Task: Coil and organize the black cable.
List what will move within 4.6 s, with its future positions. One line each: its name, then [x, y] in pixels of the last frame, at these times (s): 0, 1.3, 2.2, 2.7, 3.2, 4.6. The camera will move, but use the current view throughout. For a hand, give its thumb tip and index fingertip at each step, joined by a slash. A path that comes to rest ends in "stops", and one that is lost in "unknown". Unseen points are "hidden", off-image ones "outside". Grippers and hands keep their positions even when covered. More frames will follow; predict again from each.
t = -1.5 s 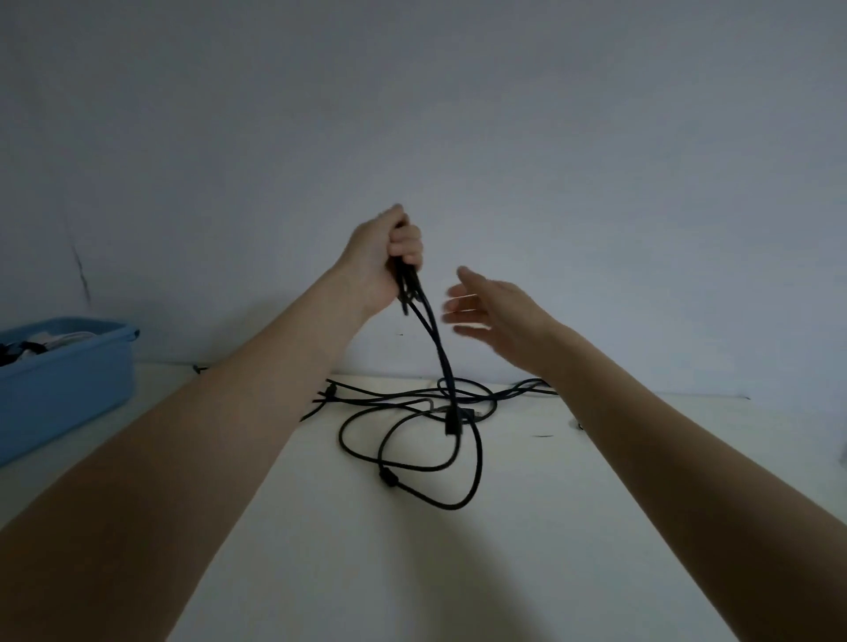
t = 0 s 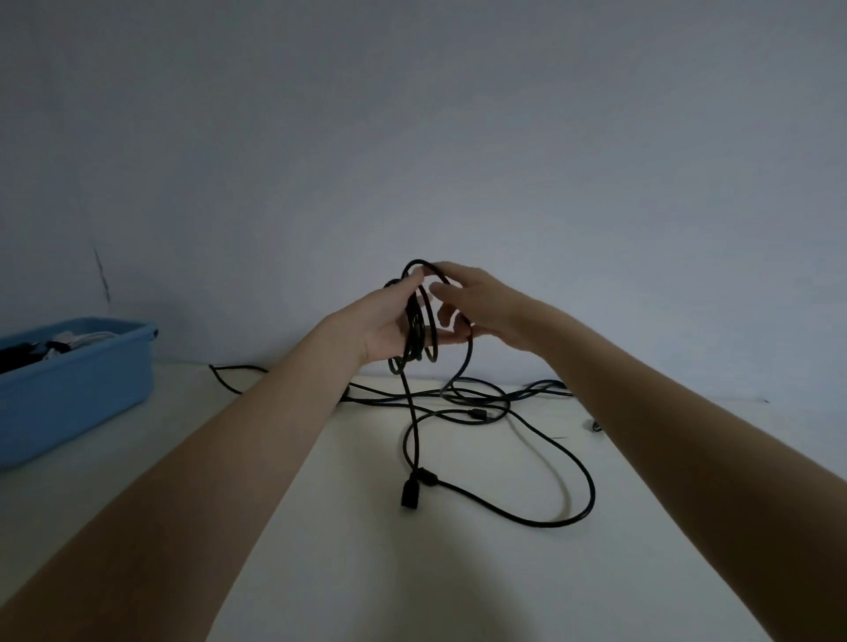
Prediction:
black USB extension cable: [418, 324] [404, 356] [392, 291] [409, 347] [393, 333] [412, 350]
left hand: [433, 272]/[448, 292] [445, 319]/[450, 344] [383, 229]/[401, 244] [462, 303]/[496, 317] [428, 280]/[429, 298] [432, 301]/[446, 331]
right hand: [432, 285]/[413, 283] [436, 352]/[460, 353] [398, 327]/[431, 359] [413, 369]/[446, 372] [441, 254]/[465, 263] [448, 291]/[443, 299]

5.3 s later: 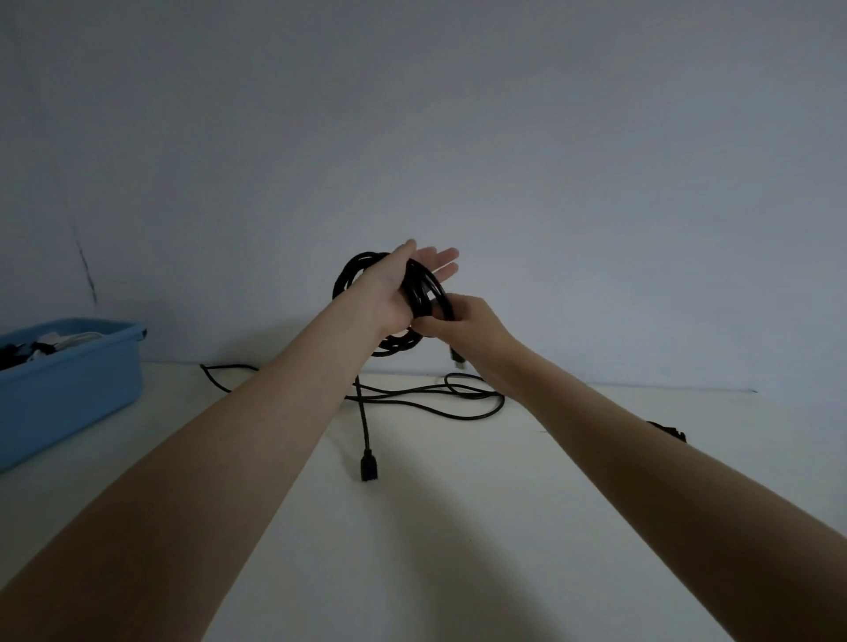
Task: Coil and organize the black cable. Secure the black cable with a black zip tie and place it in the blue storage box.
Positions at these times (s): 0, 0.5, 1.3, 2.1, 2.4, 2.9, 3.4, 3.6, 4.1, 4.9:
black USB extension cable: [397, 299] [490, 278] [479, 265] [494, 244] [509, 258] [498, 300] [562, 385] [610, 380] [571, 395] [577, 407]
black velcro cable tie: hidden hidden [671, 437] [671, 437] [671, 437] [671, 437] [671, 437] [671, 437] [666, 435] [642, 384]
black velcro cable tie: [668, 433] [668, 433] [668, 433] [668, 433] [668, 433] [668, 433] [668, 433] [668, 433] [659, 439] [627, 383]
left hand: [412, 245]/[437, 251] [460, 234]/[466, 238] [465, 253]/[462, 263] [470, 244]/[467, 244] [489, 253]/[488, 251] [488, 299]/[486, 304] [547, 362]/[550, 362] [633, 342]/[611, 353] [587, 365]/[585, 369] [611, 366]/[590, 384]
right hand: [416, 324]/[421, 323] [503, 277]/[503, 280] [484, 295]/[488, 297] [485, 289]/[482, 291] [473, 302]/[467, 296] [521, 288]/[517, 290] [557, 346]/[569, 354] [598, 331]/[607, 338] [659, 436]/[651, 429] [642, 372]/[641, 366]

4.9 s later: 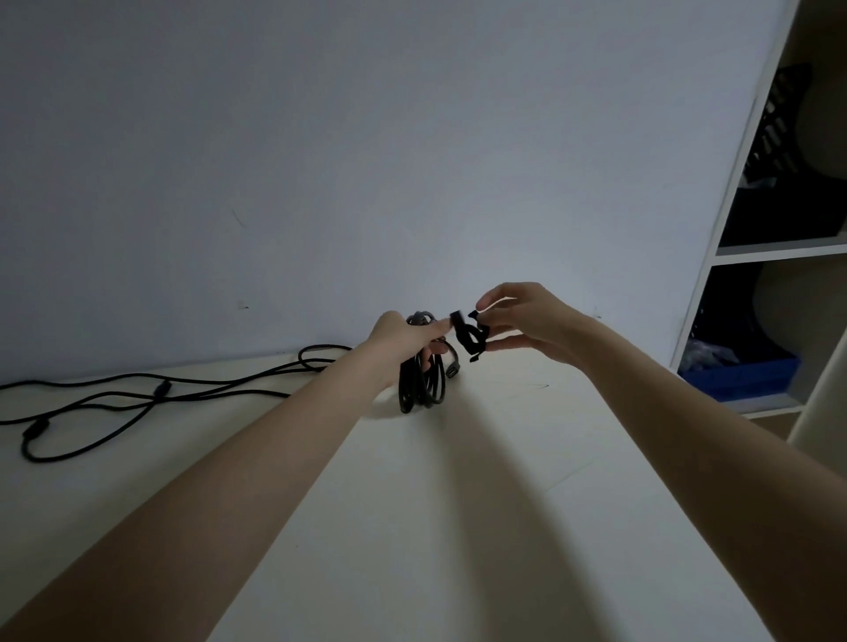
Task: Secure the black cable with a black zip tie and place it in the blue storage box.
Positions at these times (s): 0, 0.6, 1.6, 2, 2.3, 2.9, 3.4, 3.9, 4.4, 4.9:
black USB extension cable: [422, 367] [421, 374] [397, 361] [406, 354] [401, 365] [383, 358] [398, 372] [381, 351] [320, 354] [304, 372]
black velcro cable tie: [472, 334] [481, 311] [504, 390] [502, 394] [502, 394] [502, 394] [502, 394] [450, 322] [371, 325] [370, 317]
black velcro cable tie: [464, 334] [465, 358] [424, 353] [434, 346] [447, 352] [445, 340] [480, 474] stops
left hand: [451, 318]/[434, 340] [452, 340]/[435, 353] [414, 331]/[412, 337] [421, 330]/[418, 337] [427, 326]/[429, 340] [409, 318]/[403, 326] [422, 333]/[416, 342] [404, 309]/[395, 323] [343, 316]/[340, 323] [327, 326]/[324, 338]
right hand: [481, 319]/[478, 313] [480, 304]/[475, 297] [506, 376]/[496, 375] [427, 325]/[424, 354] [440, 344]/[433, 343] [433, 324]/[429, 328] [513, 359]/[491, 360] [452, 323]/[454, 333] [376, 329]/[393, 338] [389, 278]/[386, 301]

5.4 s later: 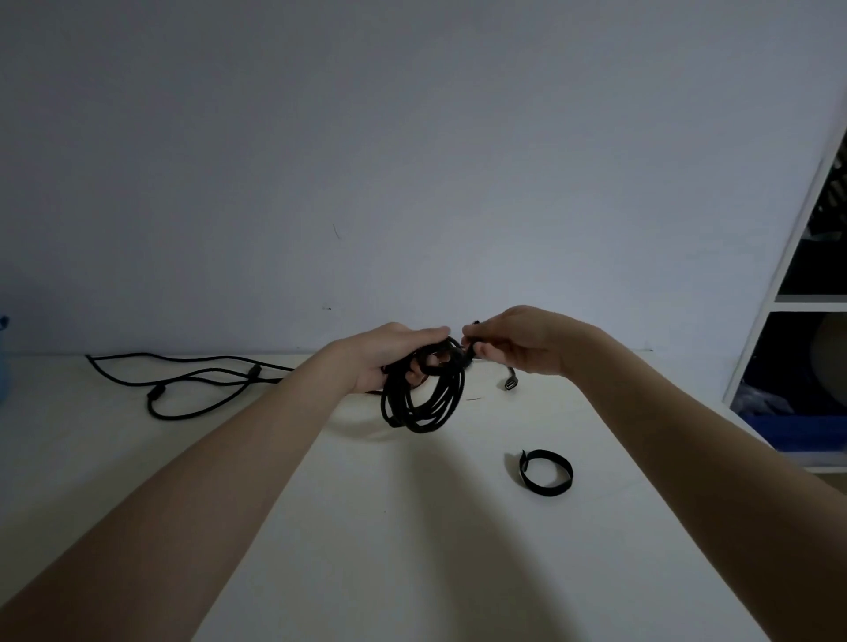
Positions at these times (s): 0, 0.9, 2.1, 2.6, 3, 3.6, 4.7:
black USB extension cable: [423, 384] [437, 386] [442, 381] [455, 388] [467, 387] [484, 372] [480, 376]
black velcro cable tie: [466, 347] [476, 322] [473, 326] [482, 338] [489, 325] [497, 289] [491, 304]
left hand: [453, 332]/[446, 357] [459, 302]/[454, 358] [468, 352]/[451, 355] [464, 365]/[464, 363] [479, 368]/[477, 356] [472, 318]/[475, 322] [482, 355]/[476, 335]
right hand: [463, 330]/[462, 342] [467, 305]/[468, 310] [463, 314]/[465, 326] [475, 332]/[476, 338] [491, 303]/[488, 317] [500, 265]/[498, 273] [494, 277]/[490, 288]

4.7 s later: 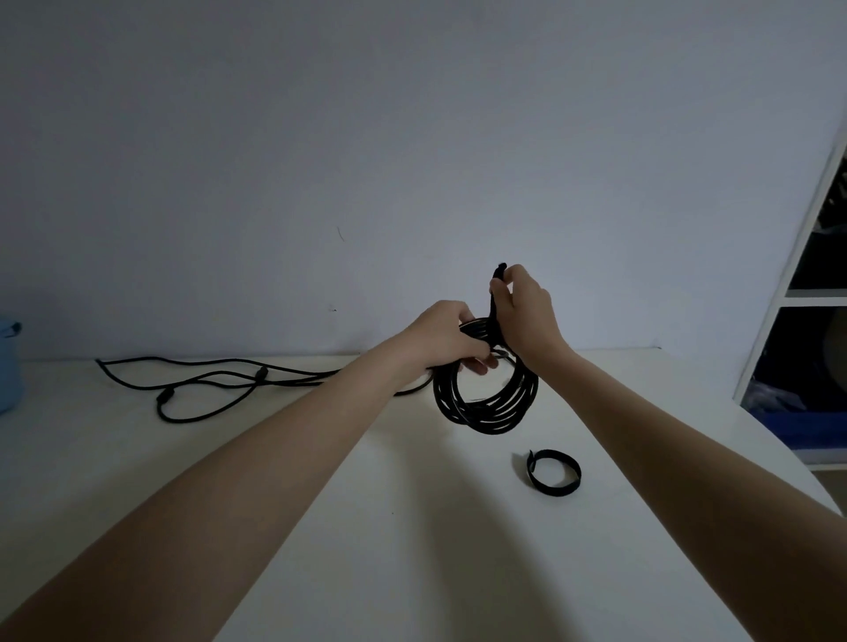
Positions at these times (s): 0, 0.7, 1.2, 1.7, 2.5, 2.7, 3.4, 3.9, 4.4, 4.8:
black USB extension cable: [486, 376] [478, 367] [486, 382] [489, 387] [491, 391] [495, 389] [500, 381] [463, 354] [452, 347] [436, 361]
black velcro cable tie: [496, 304] [511, 284] [510, 305] [516, 340] [512, 326] [523, 311] [533, 335] [462, 309] [438, 310] [437, 316]
left hand: [488, 355]/[481, 335] [493, 332]/[493, 325] [505, 331]/[509, 327] [505, 351]/[508, 333] [514, 354]/[515, 339] [512, 348]/[516, 337] [512, 336]/[523, 328] [456, 311]/[466, 313] [438, 310]/[438, 314] [433, 317]/[431, 325]
right hand: [498, 277]/[495, 287] [515, 257]/[509, 266] [505, 279]/[496, 288] [496, 336]/[493, 335] [506, 308]/[497, 321] [527, 276]/[513, 286] [508, 340]/[505, 351] [474, 302]/[477, 286] [436, 326]/[442, 320] [435, 326]/[450, 324]

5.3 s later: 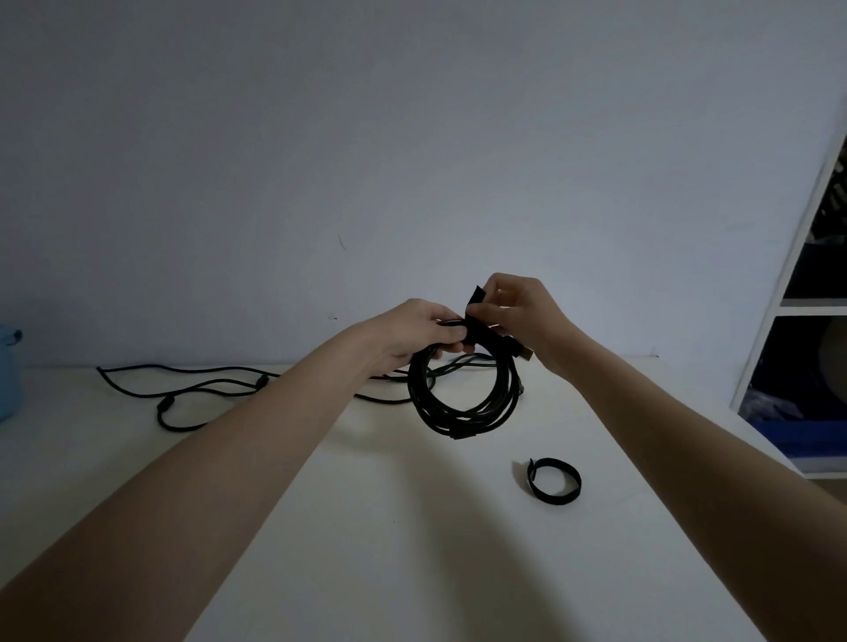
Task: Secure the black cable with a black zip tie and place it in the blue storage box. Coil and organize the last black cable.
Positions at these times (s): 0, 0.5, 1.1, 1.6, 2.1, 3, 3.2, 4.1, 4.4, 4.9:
black USB extension cable: [463, 379] [457, 378] [382, 366] [37, 367] outside outside outside hidden hidden hidden
black USB extension cable: [265, 384] [265, 384] [265, 384] [265, 384] [265, 384] [265, 384] [265, 384] [265, 384] [306, 404] [300, 399]
black velcro cable tie: [476, 318] [481, 331] [399, 320] [21, 317] outside hidden hidden hidden hidden hidden
left hand: [463, 333]/[471, 335] [472, 341]/[468, 338] [388, 324]/[391, 322] [23, 324]/[43, 331] outside [30, 313]/[50, 315] [246, 352]/[257, 351] [439, 425]/[439, 415] [398, 435]/[397, 431] [395, 409]/[391, 401]
right hand: [470, 309]/[486, 314] [474, 320]/[477, 313] [392, 311]/[389, 314] [54, 343]/[68, 310] outside [68, 340]/[61, 354] [249, 362]/[253, 371] [556, 388]/[546, 384] [508, 384]/[504, 382] [477, 397]/[478, 383]

